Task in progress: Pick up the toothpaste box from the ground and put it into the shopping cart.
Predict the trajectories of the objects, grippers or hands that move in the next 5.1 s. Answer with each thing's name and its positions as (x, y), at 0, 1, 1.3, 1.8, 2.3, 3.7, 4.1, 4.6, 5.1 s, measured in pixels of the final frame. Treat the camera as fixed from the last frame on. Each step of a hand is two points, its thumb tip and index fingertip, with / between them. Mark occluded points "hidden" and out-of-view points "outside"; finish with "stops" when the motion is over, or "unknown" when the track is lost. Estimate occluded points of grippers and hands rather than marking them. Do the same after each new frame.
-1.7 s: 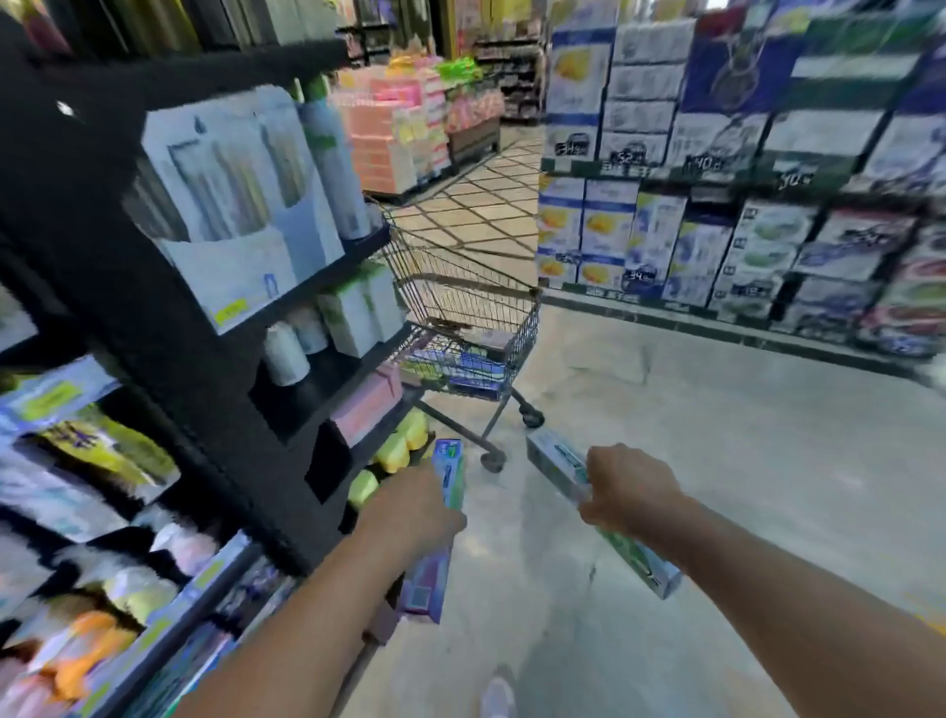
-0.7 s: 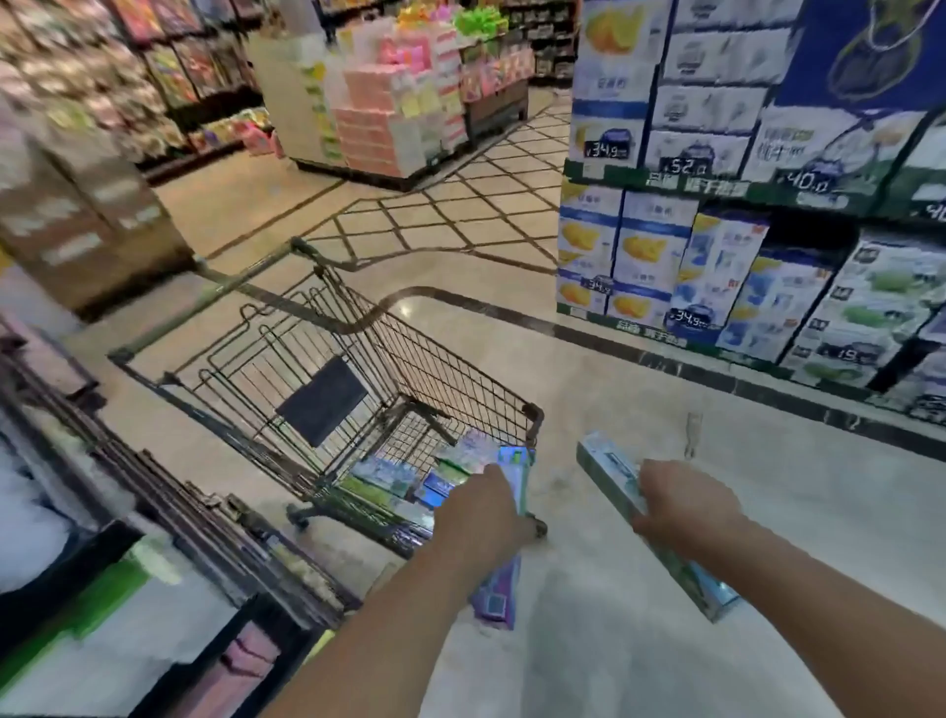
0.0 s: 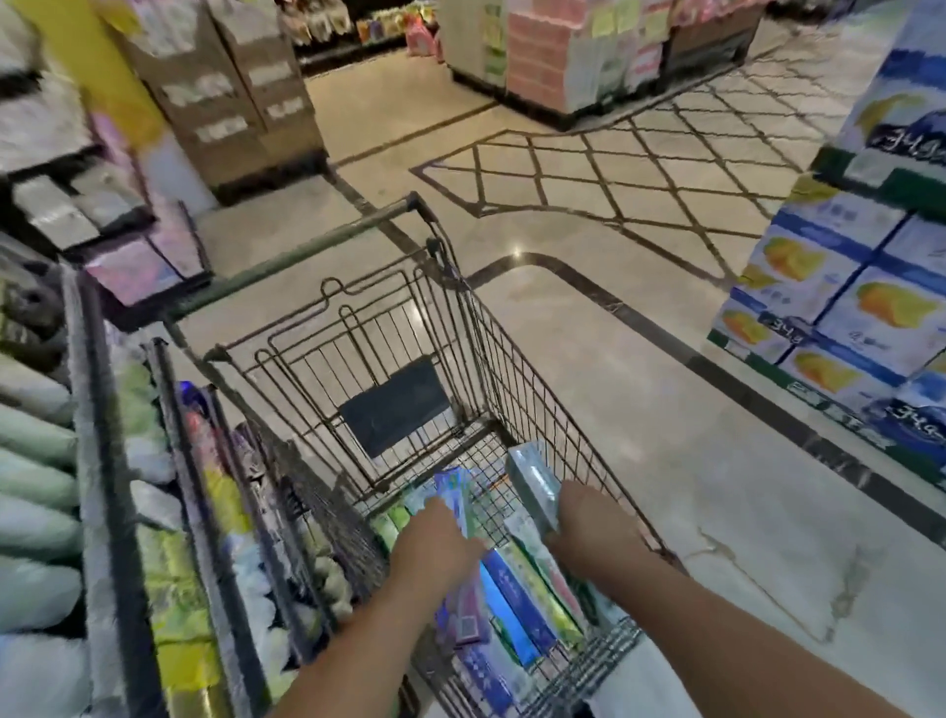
blue and pink toothpaste box: (460, 560) (454, 505) (454, 503) (455, 506) (455, 506) hidden hidden hidden hidden
pale teal toothpaste box: (559, 526) (465, 481) (465, 492) (468, 495) (468, 495) hidden hidden hidden hidden
left hand: (484, 539)/(452, 528) (461, 497)/(430, 489) (473, 523)/(438, 491) (457, 508)/(432, 501) (402, 517)/(359, 484) unknown
right hand: (544, 523)/(558, 506) (464, 487)/(468, 475) (473, 498)/(473, 490) (489, 492)/(484, 478) (490, 453)/(461, 420) unknown

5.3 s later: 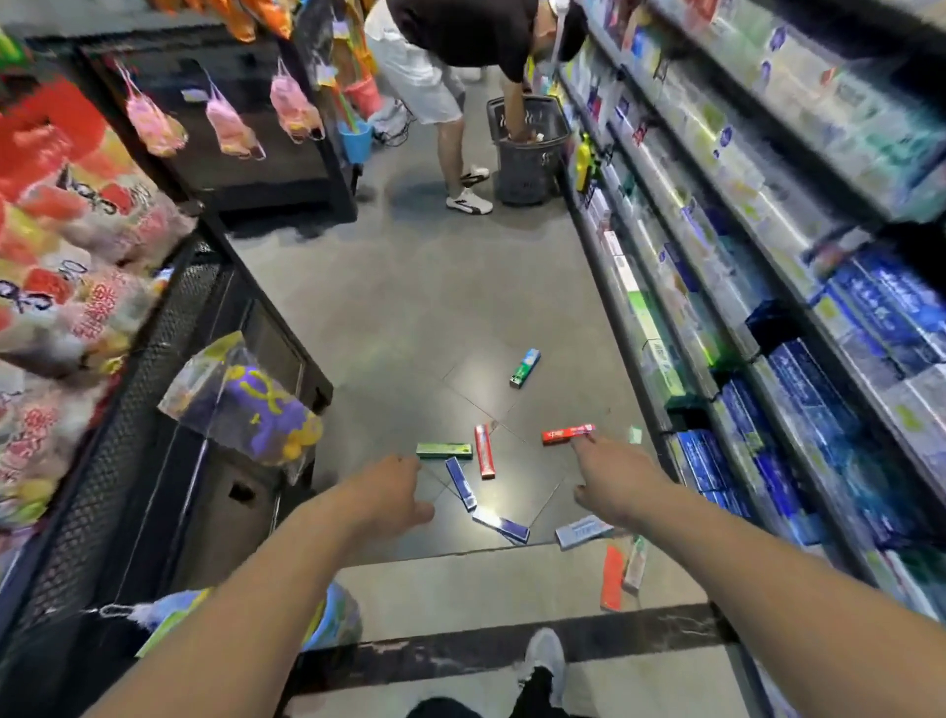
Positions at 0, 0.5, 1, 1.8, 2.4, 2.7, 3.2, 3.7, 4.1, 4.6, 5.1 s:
long dark blue toothpaste box: (461, 483) (461, 483) (461, 483) (459, 488) (478, 370) (501, 279) (672, 304) outside hidden hidden hidden
dark blue toothpaste box: (501, 524) (501, 524) (501, 524) (509, 512) (554, 382) (590, 313) (804, 404) outside hidden hidden hidden
left hand: (431, 508)/(414, 468) (455, 403)/(452, 388) (466, 466)/(454, 463) (469, 486)/(454, 486) (491, 371)/(479, 363) (516, 284)/(502, 276) (691, 325)/(695, 308) outside unknown
right hand: (578, 486)/(579, 453) (544, 401)/(549, 384) (518, 489)/(519, 484) (512, 531)/(517, 521) (550, 404)/(562, 401) (571, 334)/(605, 337) (790, 437)/(825, 452) unknown

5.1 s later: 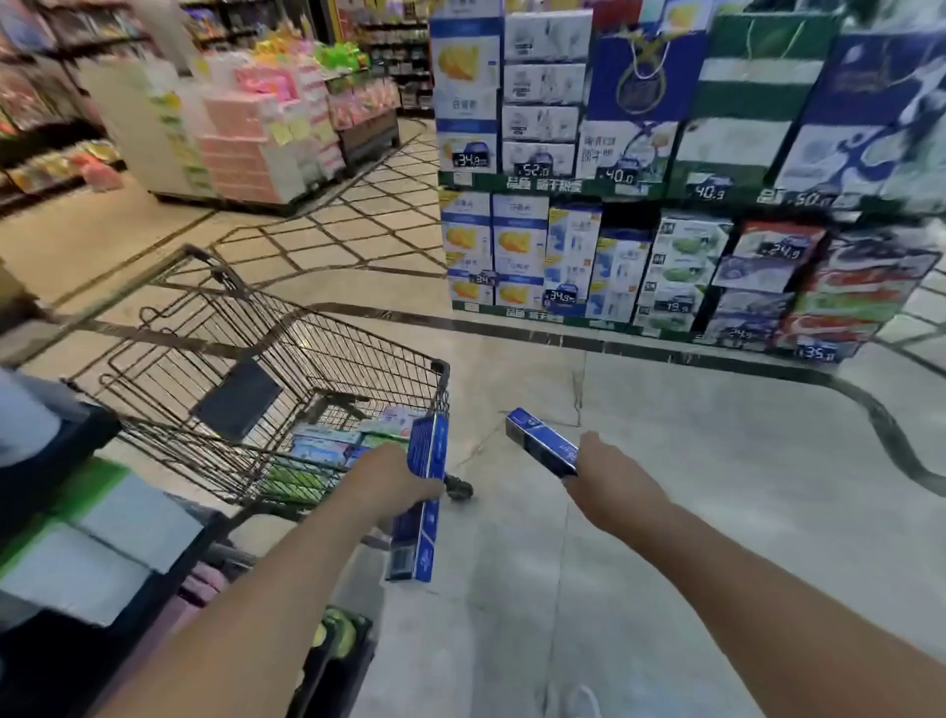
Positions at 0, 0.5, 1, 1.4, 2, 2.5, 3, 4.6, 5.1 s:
long dark blue toothpaste box: (418, 497) (399, 381) (311, 357) (309, 372) (334, 413) (330, 420) (323, 402) hidden hidden
dark blue toothpaste box: (548, 447) (469, 339) (368, 318) (335, 351) (339, 403) (339, 422) (327, 396) hidden hidden
left hand: (447, 486)/(416, 488) (417, 370)/(397, 377) (324, 344)/(311, 360) (316, 362)/(307, 376) (336, 407)/(333, 418) (327, 427)/(326, 424) (309, 408)/(298, 418) outside unknown
right hand: (576, 470)/(586, 459) (493, 349)/(491, 344) (384, 326)/(386, 323) (348, 355)/(350, 356) (348, 405)/(349, 405) (348, 423)/(340, 423) (339, 390)/(333, 388) unknown

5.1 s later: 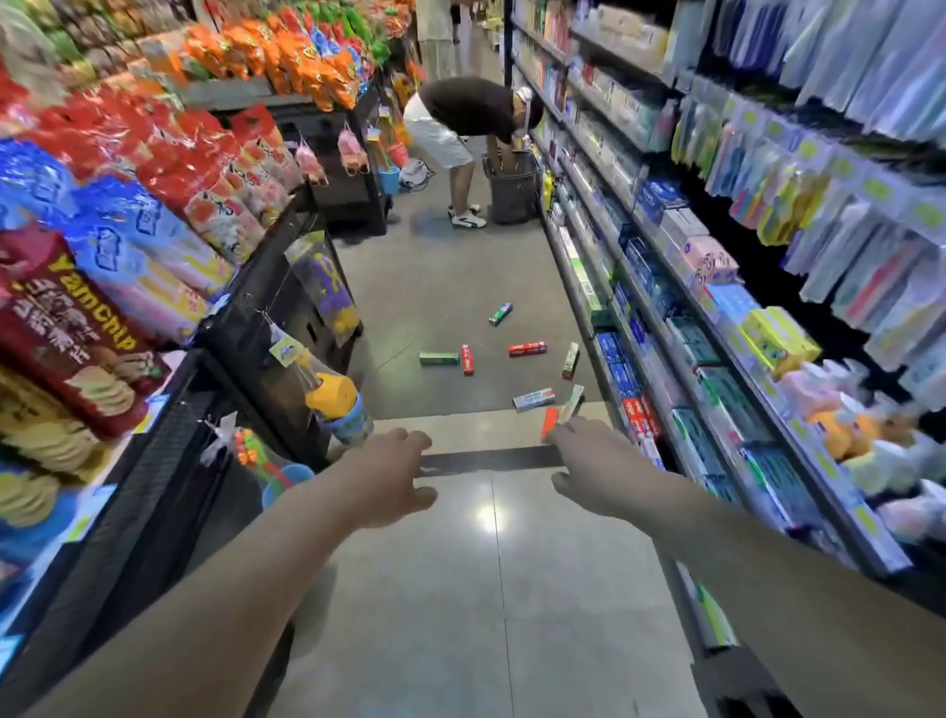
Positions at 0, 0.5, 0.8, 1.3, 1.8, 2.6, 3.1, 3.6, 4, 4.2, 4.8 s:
lime green toothpaste box: (439, 358) (439, 358) (439, 358) (439, 358) (439, 358) (439, 357) (436, 343) (425, 245) (440, 165) (460, 151) (556, 189)
red toothpaste box: (467, 358) (467, 358) (467, 358) (467, 358) (467, 358) (466, 355) (470, 336) (474, 248) (492, 173) (506, 166) (586, 235)
left hand: (436, 488)/(428, 437) (421, 331)/(419, 309) (418, 275)/(419, 259) (421, 234)/(418, 227) (420, 255)/(418, 255) (440, 356)/(444, 345) (437, 339)/(434, 337) (429, 234)/(424, 233) (443, 158)/(441, 156) (464, 146)/(461, 142) (552, 191)/(553, 174)
right hand: (555, 470)/(549, 442) (508, 327)/(509, 319) (487, 275)/(491, 270) (478, 238)/(479, 237) (469, 255)/(475, 256) (458, 357)/(470, 355) (463, 337)/(473, 333) (466, 244)/(477, 244) (480, 172)/(496, 170) (496, 165)/(512, 161) (565, 230)/(584, 234)

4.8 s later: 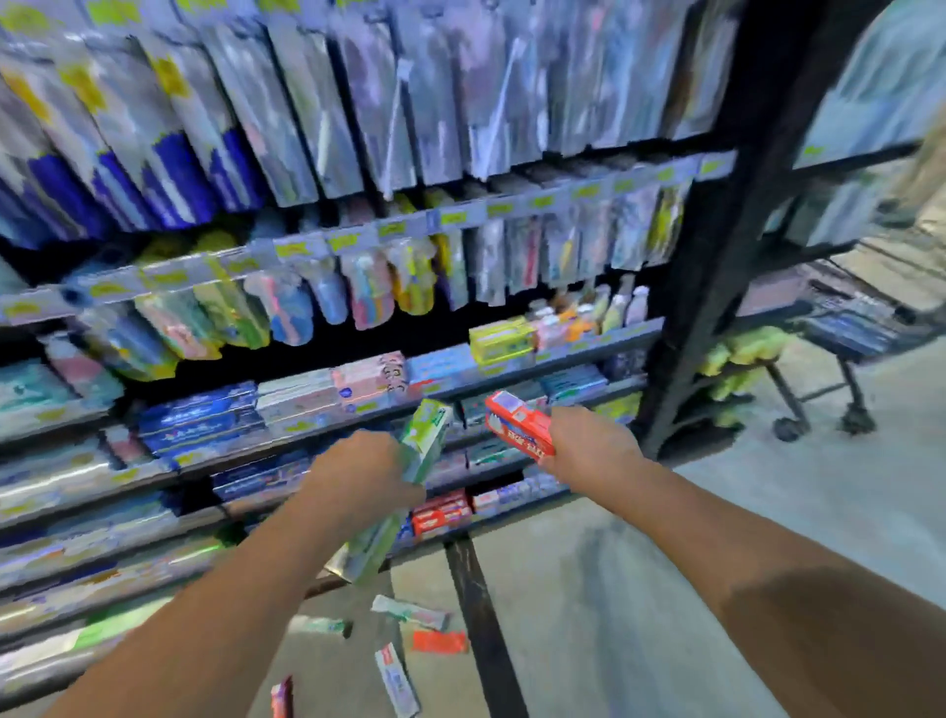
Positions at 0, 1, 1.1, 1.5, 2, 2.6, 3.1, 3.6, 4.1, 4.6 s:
lime green toothpaste box: (390, 490) (867, 298) (888, 285) outside outside (943, 212) (880, 234) (841, 285) stops
red toothpaste box: (534, 432) outside outside outside outside outside (895, 240) (850, 282) (843, 288) (841, 292)
left hand: (422, 490)/(386, 483) (892, 300)/(875, 281) (913, 287)/(897, 268) outside outside outside/(940, 210) (886, 234)/(875, 238) (852, 278)/(835, 288) (847, 284)/(835, 291) (837, 294)/(834, 296)
right hand: (541, 458)/(552, 427) outside outside outside outside outside (905, 242)/(905, 241) (859, 284)/(858, 284) (851, 289)/(847, 292) (852, 298)/(843, 294)

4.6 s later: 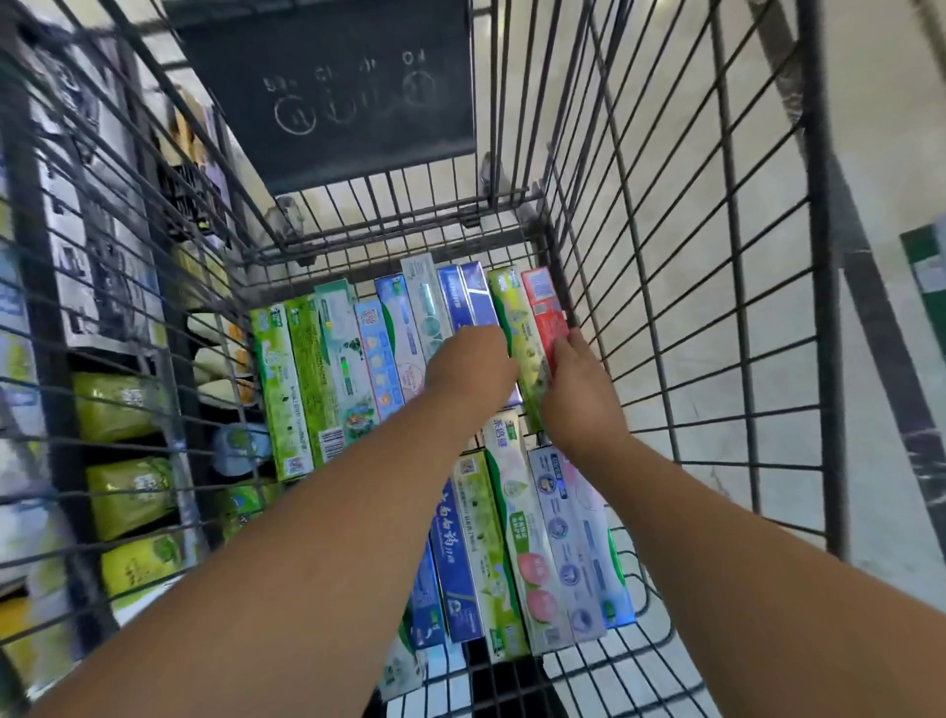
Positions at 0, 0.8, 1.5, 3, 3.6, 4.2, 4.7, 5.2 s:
lime green toothpaste box: (522, 346) outside hidden hidden hidden hidden hidden hidden
red toothpaste box: (550, 329) outside hidden hidden hidden hidden hidden hidden

